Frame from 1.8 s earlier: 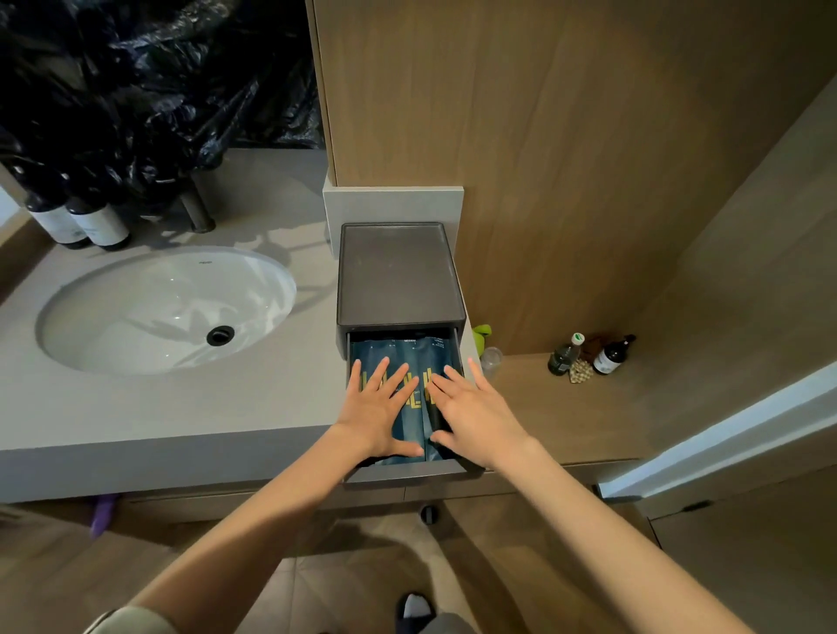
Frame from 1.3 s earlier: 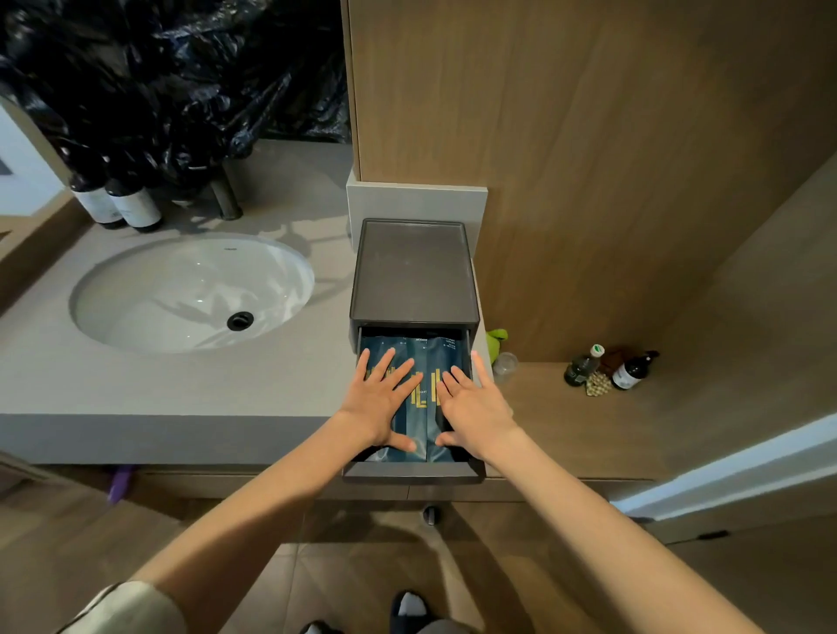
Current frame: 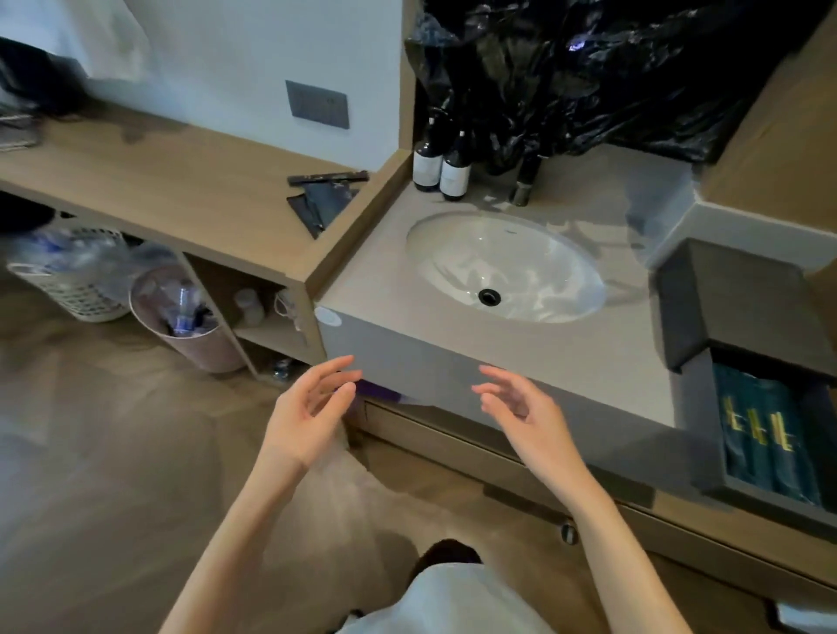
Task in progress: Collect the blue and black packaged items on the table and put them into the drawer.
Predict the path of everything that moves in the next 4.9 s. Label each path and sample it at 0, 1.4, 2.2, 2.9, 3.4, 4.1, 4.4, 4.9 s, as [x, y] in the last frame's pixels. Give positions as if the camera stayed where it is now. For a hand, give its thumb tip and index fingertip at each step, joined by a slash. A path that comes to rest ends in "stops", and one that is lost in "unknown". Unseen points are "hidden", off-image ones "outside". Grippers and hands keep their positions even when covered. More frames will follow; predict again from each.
long blue dental kit packet: [328, 201] [328, 201] [327, 200] [271, 154] [232, 169] [222, 187] stops
black toothbrush packet: [305, 216] [305, 216] [292, 216] [244, 173] [255, 190] [275, 210] [280, 201] [276, 202]
left hand: [351, 386]/[356, 358] [288, 210]/[302, 202] [271, 208]/[291, 203] [252, 148]/[267, 154] [225, 154]/[233, 155] [216, 172]/[225, 172] stops
right hand: [484, 394]/[476, 369] [320, 213]/[334, 204] [323, 218]/[337, 214] [260, 164]/[270, 161] [253, 183]/[257, 185] [275, 213]/[289, 209] [282, 202]/[289, 200] [277, 196]/[283, 197]

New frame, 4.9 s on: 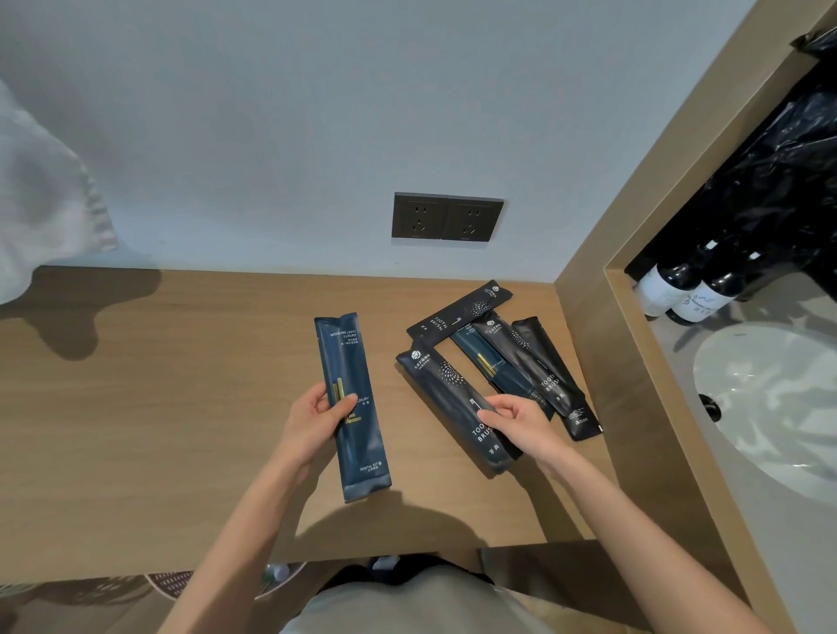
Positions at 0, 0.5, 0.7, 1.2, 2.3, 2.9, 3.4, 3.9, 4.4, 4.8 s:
long blue dental kit packet: [352, 407] [384, 430] [402, 429] [410, 422] [394, 421] [423, 380] [650, 464] outside outside outside
black toothbrush packet: [456, 409] [426, 428] [434, 434] [440, 443] [427, 437] [467, 411] [693, 523] outside outside outside
long teal packet with gold logo: [498, 367] [498, 367] [498, 367] [493, 362] [472, 374] [547, 342] outside outside outside outside
small square blue sachet: [528, 414] [528, 414] hidden hidden [532, 396] [532, 410] [819, 594] outside outside outside
left hand: [356, 397]/[353, 381] [388, 419]/[382, 407] [403, 419]/[395, 409] [417, 409]/[398, 397] [416, 408]/[392, 399] [456, 373]/[437, 355] [692, 481]/[682, 454] outside outside outside
right hand: [478, 412]/[474, 401] [434, 441]/[439, 428] [466, 420]/[468, 402] [501, 395]/[500, 364] [503, 397]/[496, 393] [561, 366]/[552, 352] outside outside outside outside

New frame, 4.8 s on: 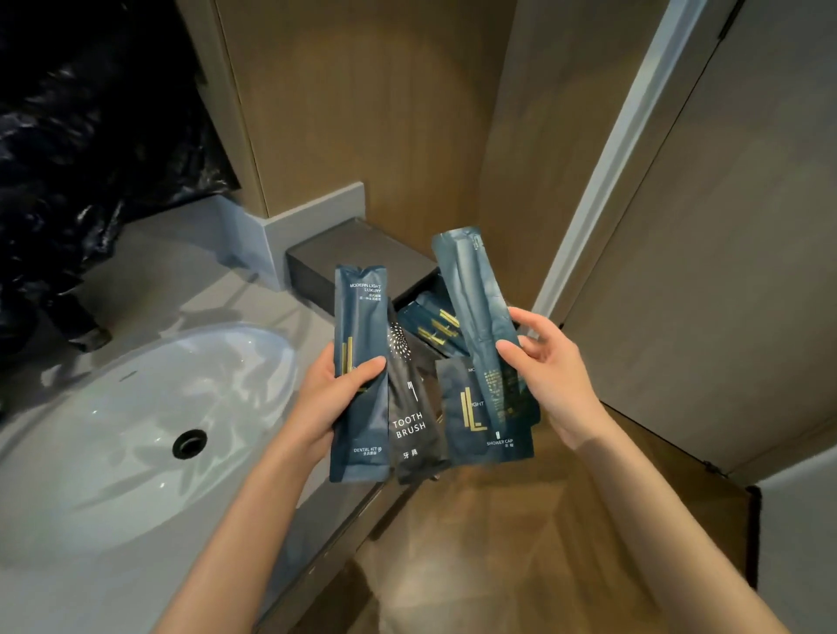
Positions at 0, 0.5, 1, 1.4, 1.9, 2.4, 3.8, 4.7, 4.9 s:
long blue dental kit packet: [360, 374] [367, 290] [370, 288] [391, 291] [433, 314] [438, 349] [444, 349] [452, 355] [451, 356]
black toothbrush packet: [411, 396] [392, 307] [390, 300] [403, 296] [446, 315] [456, 346] [458, 354] [466, 359] [465, 358]
long teal packet with gold logo: [484, 328] [427, 228] [395, 238] [398, 214] [418, 265] [418, 302] [452, 332] [445, 341] [441, 344]
small square blue sachet: [481, 413] [414, 280] [366, 284] [384, 271] stops
left hand: [384, 360]/[376, 343] [367, 286]/[347, 280] [364, 283]/[338, 280] [373, 286]/[301, 267] [404, 308]/[399, 287] [392, 322]/[410, 357] [425, 338]/[420, 322] [432, 345]/[433, 327] [430, 346]/[431, 328]
right hand: [500, 337]/[501, 308] [433, 239]/[432, 228] [392, 248]/[396, 246] [398, 230]/[402, 225] [443, 265]/[438, 267] [446, 320]/[435, 315] [447, 327]/[431, 318] [464, 366]/[408, 324] [460, 373]/[398, 333]

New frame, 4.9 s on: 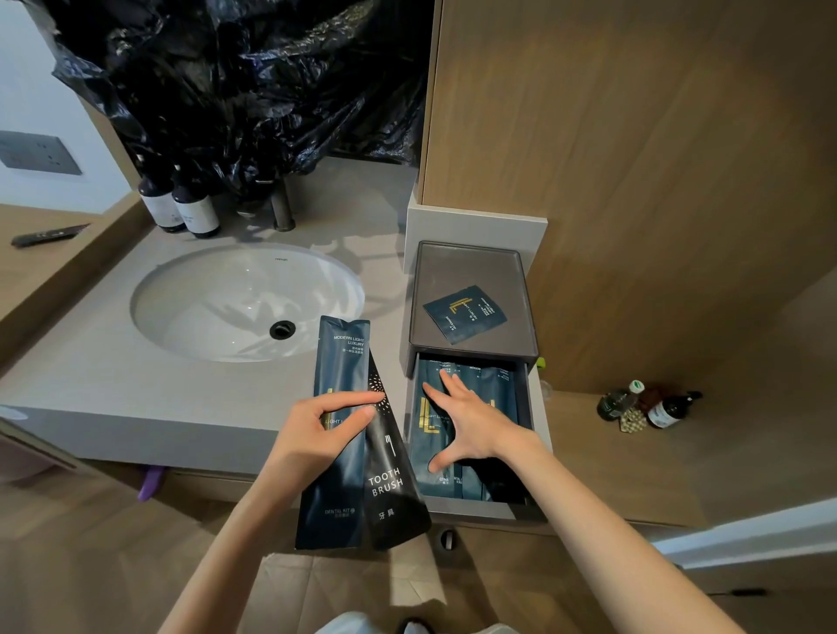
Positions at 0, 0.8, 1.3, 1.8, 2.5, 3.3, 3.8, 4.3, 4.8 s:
long blue dental kit packet: [337, 434] [398, 421] [404, 444] [471, 436] [481, 432] [478, 432] [460, 433] stops
black toothbrush packet: [387, 457] [444, 458] [523, 421] [543, 447] [538, 451] [535, 450] [504, 409] [405, 402] [346, 396]
left hand: [371, 410]/[383, 394] [416, 408]/[398, 332] [418, 403]/[427, 383] [463, 409]/[462, 393] [484, 465]/[493, 410] [472, 481]/[480, 406] [482, 370]/[462, 355] [403, 345]/[416, 347] [353, 328]/[364, 326]
right hand: [428, 472]/[424, 380] [435, 415]/[439, 398] [536, 408]/[539, 423] [553, 430]/[544, 431] [551, 436]/[543, 436] [548, 434]/[541, 434] [515, 400]/[513, 399] [454, 383]/[444, 366] [429, 334]/[432, 309]

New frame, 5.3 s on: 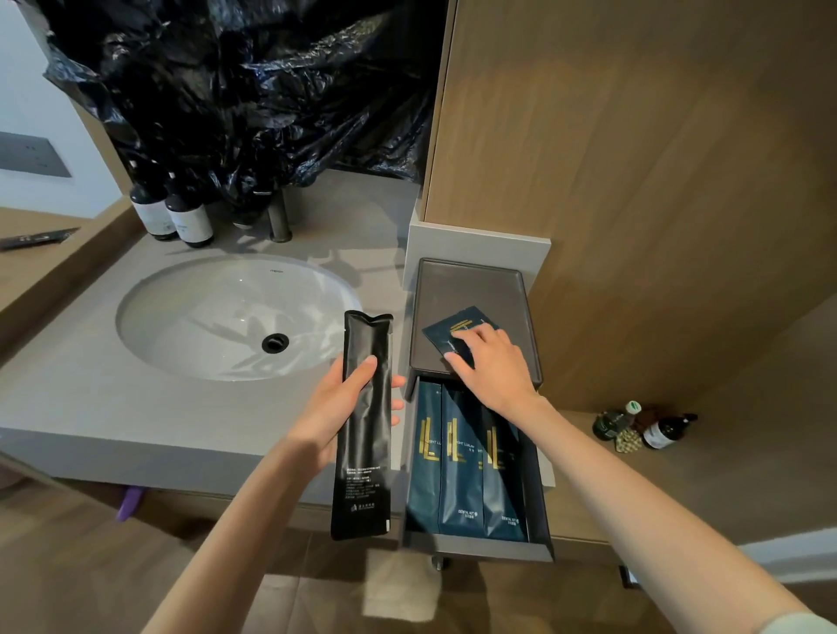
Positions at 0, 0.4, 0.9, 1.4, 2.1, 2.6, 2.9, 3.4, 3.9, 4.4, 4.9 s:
black toothbrush packet: [364, 425] [356, 415] [367, 427] [406, 434] [394, 463] [376, 482] [380, 483] [381, 482] [408, 460] [460, 418] [466, 458]
small square blue sachet: [460, 332] [470, 330] [483, 334] [468, 386] [487, 443] [494, 451] [493, 435] [493, 447] hidden hidden hidden
left hand: [374, 354]/[384, 353] [368, 344]/[378, 346] [392, 370]/[399, 375] [440, 377]/[432, 376] [439, 426]/[427, 419] [427, 434]/[415, 425] [432, 431]/[418, 422] [429, 435]/[418, 425] [403, 395]/[411, 401] [453, 379]/[421, 338] [456, 421]/[442, 356]
right hand: [447, 351]/[457, 327] [449, 355]/[455, 320] [498, 357]/[486, 341] [490, 415]/[483, 398] [493, 487]/[484, 460] [500, 482]/[489, 461] [475, 447]/[479, 401] [473, 487]/[478, 430] [478, 449]/[473, 422] [466, 468]/[471, 452] [485, 460]/[478, 458]

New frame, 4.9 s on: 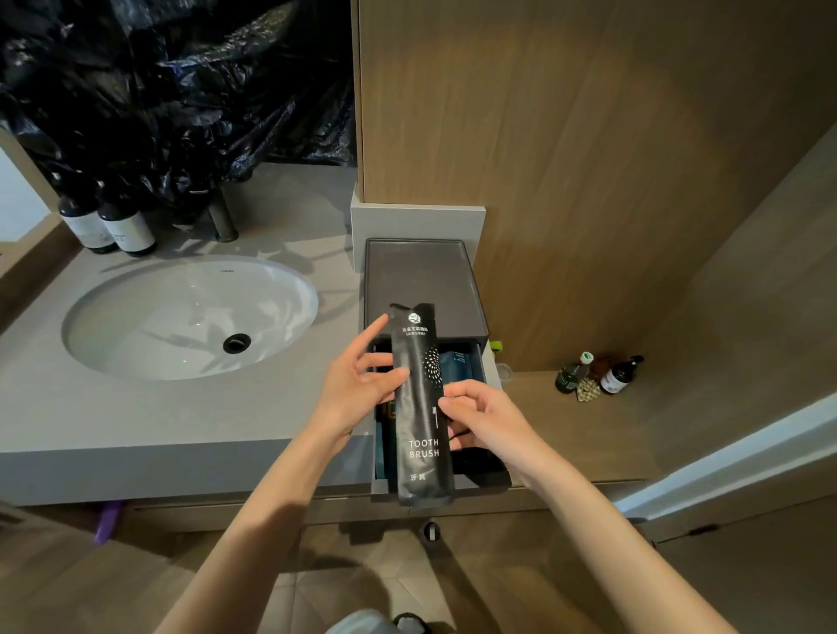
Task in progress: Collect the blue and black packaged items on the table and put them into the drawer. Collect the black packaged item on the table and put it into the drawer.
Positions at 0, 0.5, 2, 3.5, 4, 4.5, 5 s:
black toothbrush packet: [420, 404] [436, 427] [398, 415] hidden hidden hidden hidden
left hand: [406, 373]/[388, 317] [385, 421]/[362, 382] [378, 436]/[372, 396] outside outside outside outside
right hand: [436, 402]/[430, 402] [447, 414]/[446, 416] [392, 462]/[383, 368] outside outside outside outside/[11, 281]

